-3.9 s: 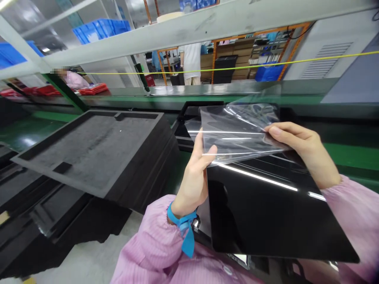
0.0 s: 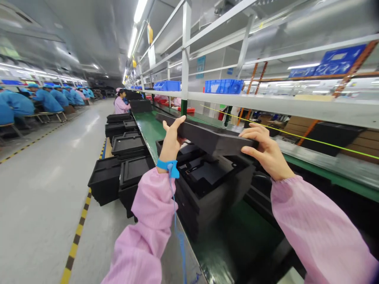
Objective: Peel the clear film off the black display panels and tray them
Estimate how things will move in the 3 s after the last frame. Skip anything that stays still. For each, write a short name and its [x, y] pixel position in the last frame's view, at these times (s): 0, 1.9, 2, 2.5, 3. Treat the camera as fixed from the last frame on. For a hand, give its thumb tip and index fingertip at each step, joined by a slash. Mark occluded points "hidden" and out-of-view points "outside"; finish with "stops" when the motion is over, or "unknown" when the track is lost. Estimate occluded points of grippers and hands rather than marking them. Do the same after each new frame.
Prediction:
black foam tray: [204, 136] [204, 162] stops
right hand: [239, 148]/[240, 143] outside outside outside unknown

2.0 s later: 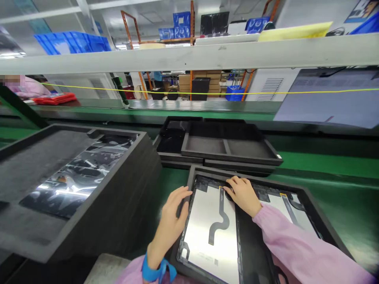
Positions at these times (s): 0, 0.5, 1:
black display panel with clear film: [211, 229] [216, 245] [216, 225]
left hand: [186, 207]/[193, 198] [186, 202]/[181, 182] [197, 198]/[193, 170]
right hand: [225, 187]/[225, 186] [224, 185]/[228, 192] outside

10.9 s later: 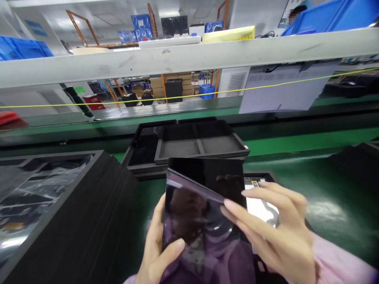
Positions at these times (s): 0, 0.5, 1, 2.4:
black display panel with clear film: [207, 225] [192, 244] [194, 248] [207, 228]
left hand: [183, 231]/[165, 194] [161, 202]/[160, 175] [142, 200]/[145, 179] [160, 195]/[158, 175]
right hand: [243, 212]/[226, 204] [225, 227]/[220, 243] [202, 186]/[218, 207] [205, 162]/[216, 170]

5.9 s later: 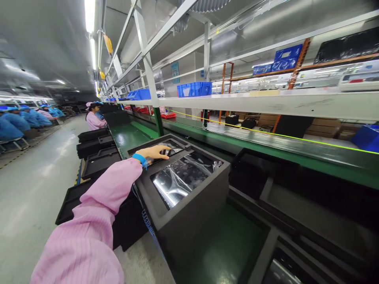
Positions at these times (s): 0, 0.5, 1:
black display panel with clear film: [163, 151] [158, 147] [171, 166]
left hand: [170, 154]/[171, 151] [168, 147]/[170, 144] outside

